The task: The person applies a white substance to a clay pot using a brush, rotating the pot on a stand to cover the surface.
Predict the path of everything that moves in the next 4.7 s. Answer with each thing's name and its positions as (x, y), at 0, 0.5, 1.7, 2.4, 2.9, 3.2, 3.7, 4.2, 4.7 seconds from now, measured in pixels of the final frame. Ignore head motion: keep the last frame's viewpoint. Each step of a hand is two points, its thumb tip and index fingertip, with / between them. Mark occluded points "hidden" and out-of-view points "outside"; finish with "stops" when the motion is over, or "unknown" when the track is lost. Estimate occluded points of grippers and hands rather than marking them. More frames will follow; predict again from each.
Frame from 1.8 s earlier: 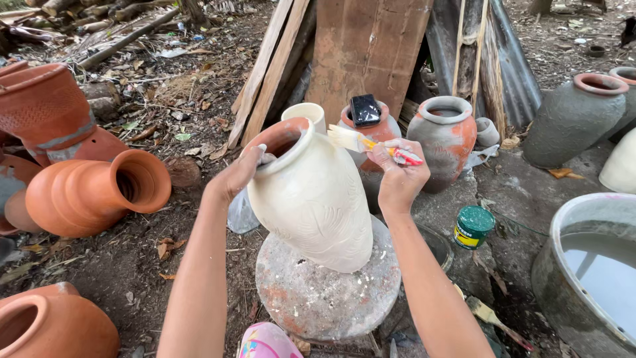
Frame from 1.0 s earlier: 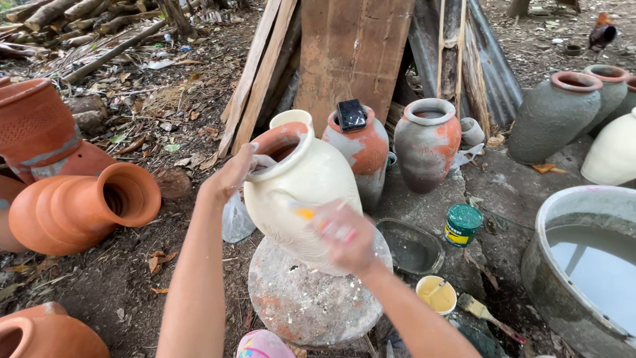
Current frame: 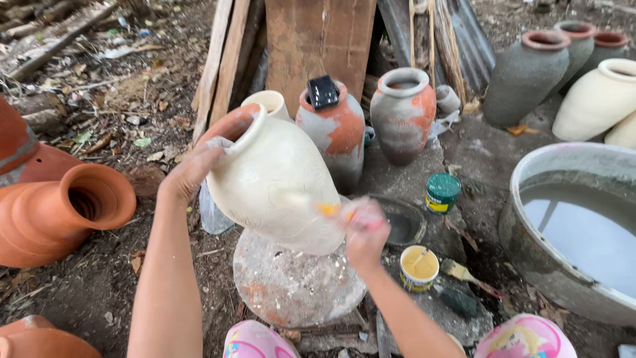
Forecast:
cream-painted clay pot with leaf carving: (273, 180) (274, 177) (351, 162) (299, 157) (273, 177) stops
paintbrush with yellow and red handle: (330, 211) (341, 199) (433, 249) (468, 253) (369, 206) (368, 244) (356, 249) (360, 239) (365, 244)
left hand: (225, 156)/(238, 152) (218, 149)/(229, 148) (373, 192)/(376, 157) (282, 100)/(277, 91) (238, 119)/(231, 115) (230, 119)/(222, 115) (239, 118)/(230, 113) (234, 119)/(225, 113) (234, 120)/(225, 116)
right hand: (345, 226)/(347, 224) (351, 208)/(359, 207) (435, 242)/(439, 243) (479, 245)/(480, 247) (387, 205)/(385, 204) (378, 232)/(382, 233) (367, 241)/(371, 241) (371, 234)/(375, 233) (375, 238)/(379, 238)

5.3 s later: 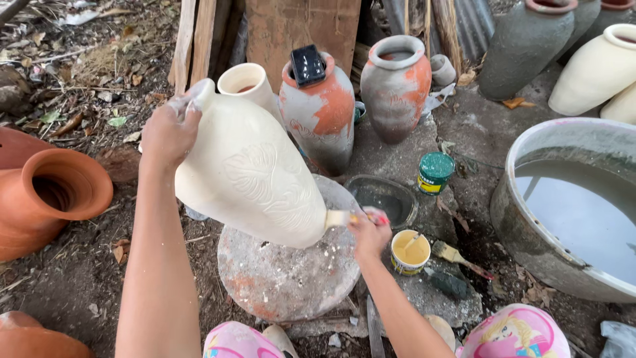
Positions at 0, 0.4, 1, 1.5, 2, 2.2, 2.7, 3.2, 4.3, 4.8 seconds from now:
cream-painted clay pot with leaf carving: (246, 166) (245, 169) (238, 173) (234, 178) (234, 176) (236, 181) (233, 181) (238, 182) (235, 173) (270, 173)
paintbrush with yellow and red handle: (353, 219) (349, 242) (355, 249) (339, 237) (331, 185) (353, 213) (252, 185) (249, 167) (326, 199) (414, 159)
left hand: (196, 104)/(190, 93) (199, 110)/(201, 101) (182, 126)/(188, 117) (173, 135)/(183, 124) (173, 133)/(181, 123) (181, 132)/(191, 121) (189, 137)/(190, 99) (160, 137)/(193, 147) (182, 147)/(189, 144) (248, 187)/(251, 165)
right hand: (360, 208)/(366, 206) (355, 226)/(362, 223) (363, 241)/(369, 239) (348, 231)/(354, 231) (340, 181)/(345, 181) (358, 203)/(366, 200) (279, 171)/(282, 178) (255, 174)/(269, 162) (339, 200)/(345, 193) (437, 156)/(438, 156)

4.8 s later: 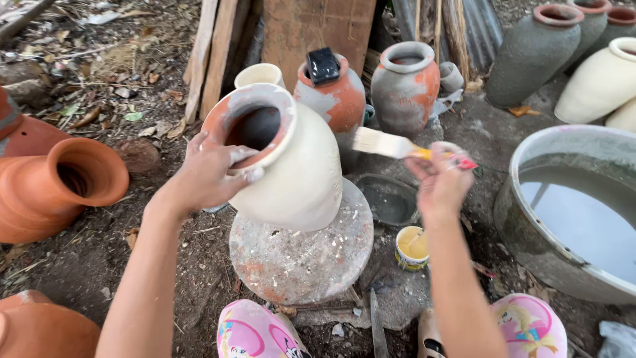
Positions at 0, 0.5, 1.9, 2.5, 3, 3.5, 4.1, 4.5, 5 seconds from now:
cream-painted clay pot with leaf carving: (278, 161) (320, 130) (272, 154) (268, 153) (270, 155) (249, 163) (248, 165) (247, 165) (262, 156)
paintbrush with yellow and red handle: (415, 151) (416, 226) (400, 200) (330, 148) (344, 162) (334, 178) (325, 156) (358, 229) (347, 237)
left hand: (258, 174)/(260, 154) (347, 115)/(343, 102) (261, 94)/(247, 95) (251, 98)/(243, 89) (238, 104)/(236, 102) (204, 114)/(201, 104) (194, 124)/(195, 111) (192, 120)/(193, 107) (218, 98)/(215, 96)
right hand: (437, 148)/(438, 148) (416, 219)/(420, 219) (416, 197)/(413, 203) (340, 155)/(349, 149) (353, 162)/(362, 157) (340, 170)/(347, 168) (333, 157)/(340, 152) (365, 227)/(369, 223) (353, 241)/(351, 239)

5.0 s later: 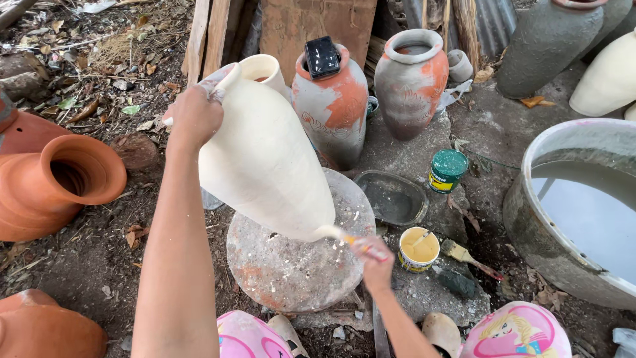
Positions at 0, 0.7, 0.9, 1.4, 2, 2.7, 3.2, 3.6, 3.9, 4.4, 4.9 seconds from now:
cream-painted clay pot with leaf carving: (263, 155) (269, 150) (269, 150) (272, 150) (270, 151) (269, 160) (254, 159) (258, 168) (257, 172) (251, 162) (267, 162)
paintbrush with yellow and red handle: (350, 240) (321, 220) (296, 192) (317, 163) (309, 187) (333, 125) (347, 121) (313, 97) (257, 158) (239, 197) (312, 180)
left hand: (217, 95)/(214, 92) (237, 94)/(229, 100) (245, 96)/(239, 101) (242, 90)/(242, 90) (235, 91)/(242, 83) (229, 105)/(242, 96) (205, 110)/(217, 99) (214, 123)/(230, 110) (210, 128)/(225, 117) (197, 130)/(210, 120) (256, 137)/(273, 125)
right hand: (357, 245)/(355, 243) (323, 224)/(324, 222) (315, 219)/(301, 213) (334, 190)/(324, 184) (331, 206)/(318, 204) (337, 132)/(347, 130) (345, 120)/(353, 116) (318, 98)/(328, 94) (275, 163)/(275, 160) (262, 204)/(257, 210) (323, 196)/(319, 204)

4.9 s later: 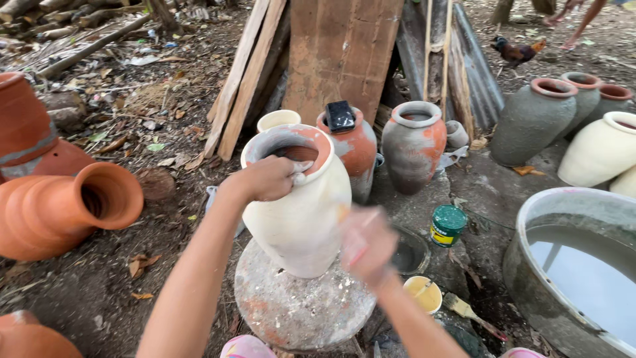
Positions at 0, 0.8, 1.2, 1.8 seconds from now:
paintbrush with yellow and red handle: (344, 215) (307, 217) (271, 230) (268, 242)
left hand: (292, 179)/(305, 171) (287, 141)/(276, 158) (262, 133)/(273, 152) (261, 131)/(278, 170)
right hand: (353, 229)/(348, 236) (320, 221)/(328, 218) (272, 250)/(276, 237) (272, 256)/(264, 252)

